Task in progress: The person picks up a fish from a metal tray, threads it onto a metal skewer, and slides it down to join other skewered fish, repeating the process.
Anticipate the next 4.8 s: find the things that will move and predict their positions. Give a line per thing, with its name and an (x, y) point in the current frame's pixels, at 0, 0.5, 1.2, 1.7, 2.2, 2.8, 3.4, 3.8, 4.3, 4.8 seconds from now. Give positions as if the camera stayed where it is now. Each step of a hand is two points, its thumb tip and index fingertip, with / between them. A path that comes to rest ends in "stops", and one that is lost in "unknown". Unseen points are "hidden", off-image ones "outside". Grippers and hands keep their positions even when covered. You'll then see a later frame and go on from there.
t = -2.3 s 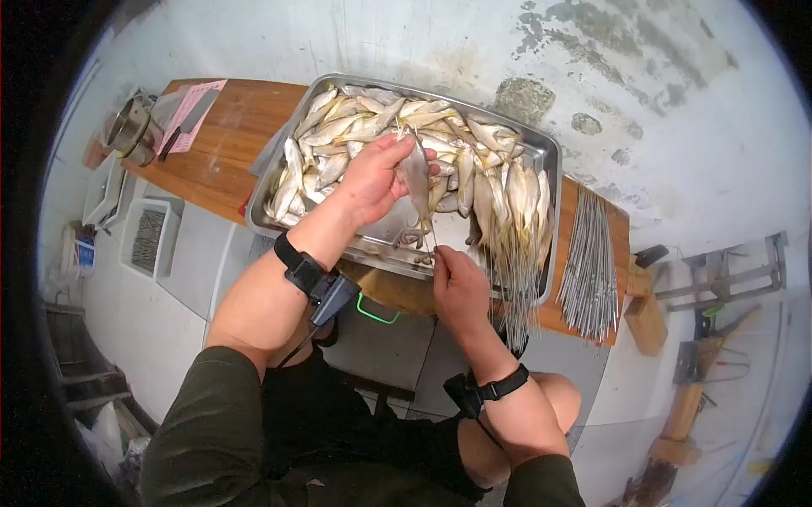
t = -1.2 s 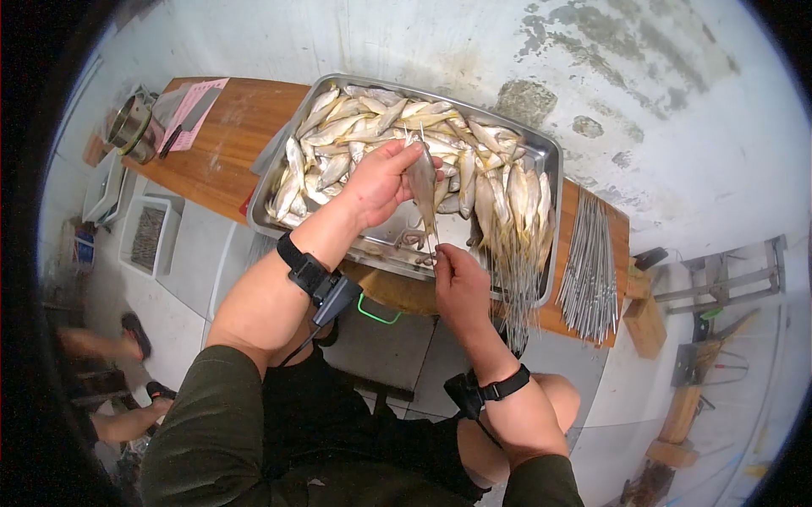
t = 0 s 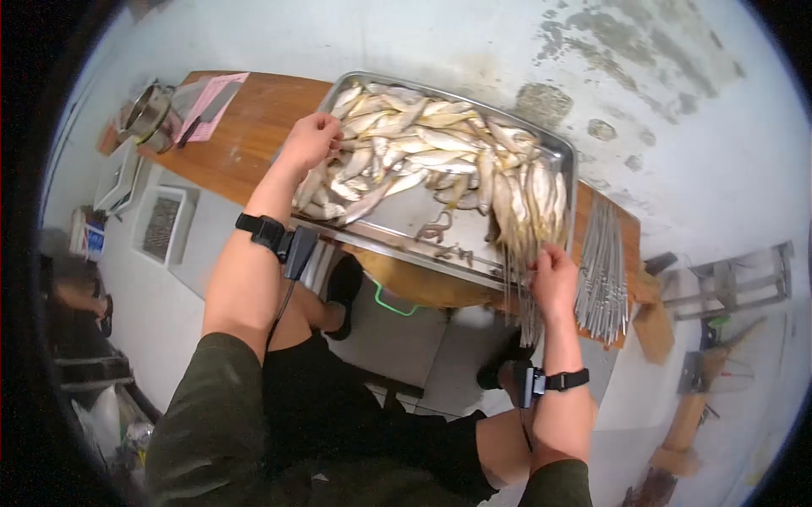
small silver-yellow fish: (538, 203) (558, 197) stops
small silver-yellow fish: hidden hidden hidden hidden hidden (399, 154) (414, 159) (417, 141) (409, 120) (406, 117)
pair of thin metal skewers: hidden hidden hidden hidden hidden (565, 251) (581, 242) (469, 234) (458, 228) (454, 233)
left hand: (338, 123)/(340, 129) (337, 163)/(322, 155) (431, 168)/(443, 148) (430, 158)/(428, 152) (384, 173)/(374, 171) (406, 176)/(382, 163) (420, 157)/(423, 156) (422, 145)/(430, 141) (413, 127)/(416, 119) (414, 130)/(412, 119)
right hand: (543, 252)/(541, 246) (581, 273)/(581, 276) (540, 272)/(540, 274) (548, 272)/(550, 269) (554, 266)/(559, 268) (568, 269)/(568, 271) (573, 270)/(575, 272) (475, 284)/(475, 273) (469, 281)/(470, 277) (469, 288)/(468, 287)

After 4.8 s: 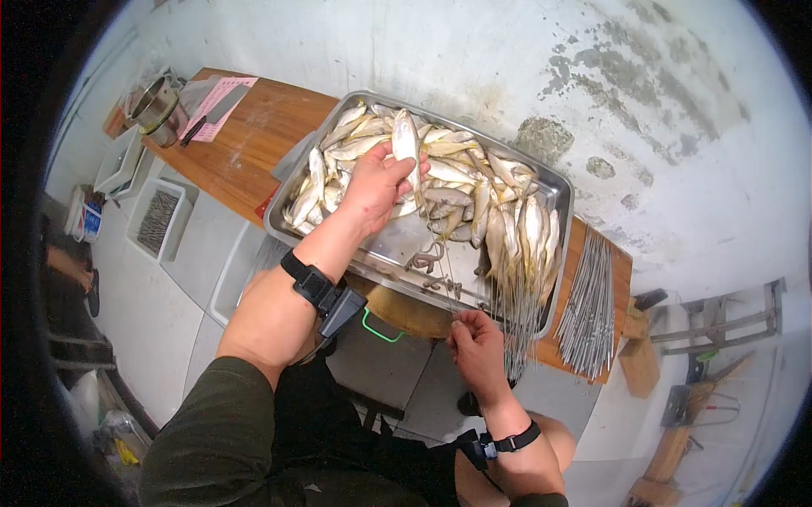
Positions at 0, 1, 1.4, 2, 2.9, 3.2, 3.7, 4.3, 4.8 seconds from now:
small silver-yellow fish: (406, 147) (408, 148) (409, 148) (412, 152) (412, 162) (415, 166) (410, 160) (403, 165) (400, 168)
pair of thin metal skewers: (444, 266) (443, 266) (443, 267) (442, 265) (435, 255) (437, 251) (433, 249) (430, 246) (427, 244)
left hand: (413, 161)/(412, 149) (416, 161)/(416, 152) (416, 160)/(417, 151) (421, 164)/(424, 155) (420, 168)/(426, 163) (422, 171)/(428, 169) (413, 160)/(421, 158) (405, 151)/(414, 152) (398, 149)/(409, 153)
right hand: (455, 322)/(454, 320) (450, 326)/(450, 323) (449, 325)/(450, 324) (450, 322)/(450, 321) (437, 316)/(438, 315) (438, 310)/(439, 308) (434, 307)/(436, 306) (433, 303)/(434, 301) (432, 301)/(433, 299)

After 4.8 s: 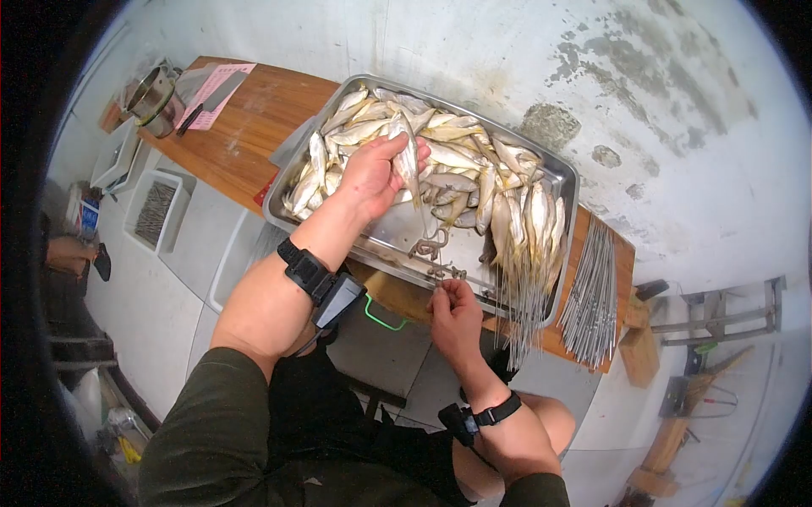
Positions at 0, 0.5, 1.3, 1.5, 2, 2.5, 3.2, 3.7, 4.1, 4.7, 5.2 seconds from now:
small silver-yellow fish: (405, 153) (409, 163) (411, 170) (406, 169) (406, 171) (415, 178) (443, 199) (435, 196) (431, 171) (419, 151) (417, 146)
left hand: (404, 134)/(415, 138) (406, 134)/(417, 139) (406, 137)/(417, 141) (401, 134)/(412, 137) (398, 134)/(411, 136) (412, 143)/(424, 148) (433, 178)/(428, 179) (430, 180)/(431, 183) (428, 169)/(435, 171) (416, 152)/(427, 152) (416, 149)/(425, 149)
right hand: (438, 289)/(438, 288) (438, 288)/(440, 287) (434, 284)/(434, 279) (433, 283)/(434, 279) (431, 281)/(432, 278) (431, 275)/(432, 274) (454, 273)/(457, 264) (452, 271)/(455, 264) (444, 273)/(446, 270) (461, 283)/(463, 277) (457, 296)/(458, 282)

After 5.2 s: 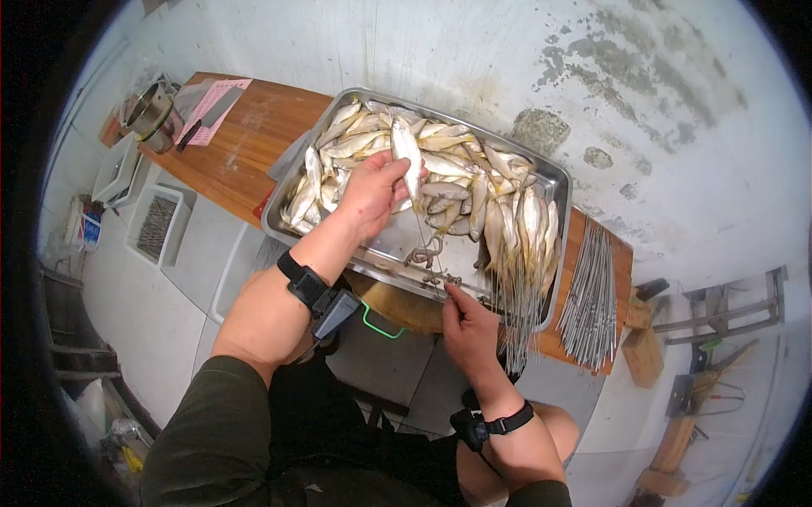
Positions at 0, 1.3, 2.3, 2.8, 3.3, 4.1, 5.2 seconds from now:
small silver-yellow fish: (406, 156) (408, 159) (410, 163) (414, 177) (411, 180) (411, 201) (427, 218)
pair of thin metal skewers: (431, 241) (426, 240) (424, 234) (424, 236) (417, 235) (415, 247) (427, 258)
left hand: (405, 159)/(415, 158) (413, 166)/(417, 160) (412, 165)/(420, 164) (413, 166)/(423, 167) (413, 165)/(425, 171) (412, 156)/(420, 162) (430, 174)/(440, 180)
right hand: (450, 301)/(451, 288) (442, 303)/(444, 288) (437, 293)/(438, 278) (434, 290)/(436, 275) (429, 285)/(431, 272) (425, 286)/(428, 277) (431, 276)/(432, 271)

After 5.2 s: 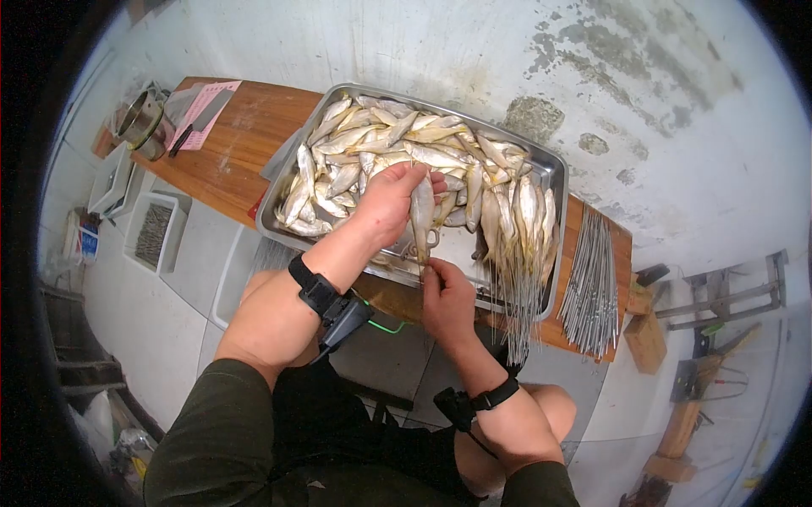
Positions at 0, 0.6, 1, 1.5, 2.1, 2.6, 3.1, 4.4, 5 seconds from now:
small silver-yellow fish: (422, 210) (420, 205) (427, 192) (545, 216) stops
small silver-yellow fish: hidden hidden hidden hidden hidden hidden hidden (427, 211) (424, 166)
pair of thin metal skewers: (424, 251) (426, 253) (446, 247) (542, 272) hidden hidden hidden hidden hidden
pair of thin metal skewers: hidden hidden hidden hidden hidden hidden hidden (492, 287) (448, 253)
left hand: (423, 166)/(434, 171) (418, 162)/(430, 170) (412, 153)/(420, 155) (398, 153)/(403, 156) (369, 155)/(365, 158) (360, 181)/(348, 179) (429, 159)/(432, 151) (422, 208)/(426, 190) (427, 164)/(430, 155)
right hand: (428, 270)/(429, 264) (423, 271)/(423, 274) (458, 281)/(460, 271) (539, 283)/(545, 270) (536, 309)/(546, 302) (534, 300)/(535, 296) (541, 293)/(542, 296) (489, 324)/(490, 316) (458, 307)/(464, 300)

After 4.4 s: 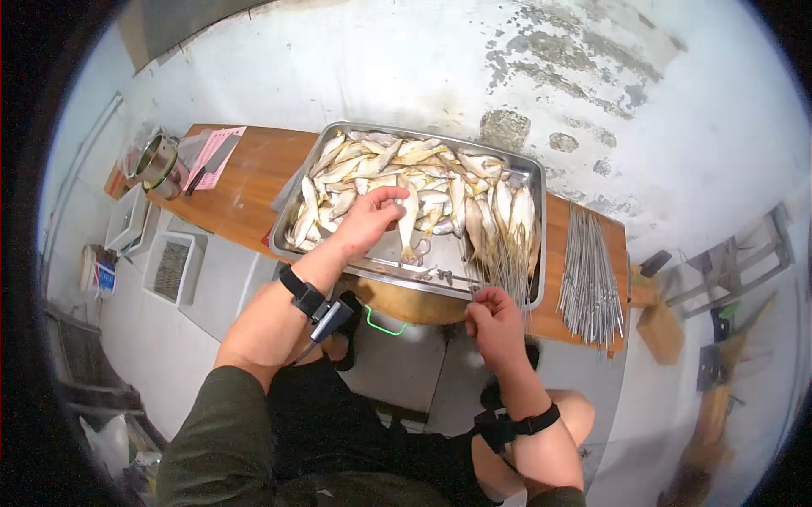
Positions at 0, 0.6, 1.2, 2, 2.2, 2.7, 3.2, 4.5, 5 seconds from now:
small silver-yellow fish: (409, 214) (403, 178) (379, 165) (372, 158) (374, 159) (379, 164) stops
pair of thin metal skewers: (471, 271) (434, 252) (428, 250) (423, 252) (424, 253) (427, 255) (425, 250) (422, 237) (420, 235)
left hand: (403, 211)/(407, 197) (405, 176)/(408, 169) (380, 166)/(381, 155) (376, 160)/(377, 151) (379, 162)/(380, 152) (382, 164)/(383, 157) (385, 167)/(386, 157) (381, 165)/(387, 161) (379, 165)/(386, 161)
right hand: (472, 305)/(473, 298) (447, 298)/(452, 292) (445, 295)/(445, 290) (445, 302)/(444, 298) (445, 305)/(444, 300) (446, 303)/(447, 300) (437, 303)/(439, 297) (430, 290)/(433, 286) (431, 288)/(431, 286)

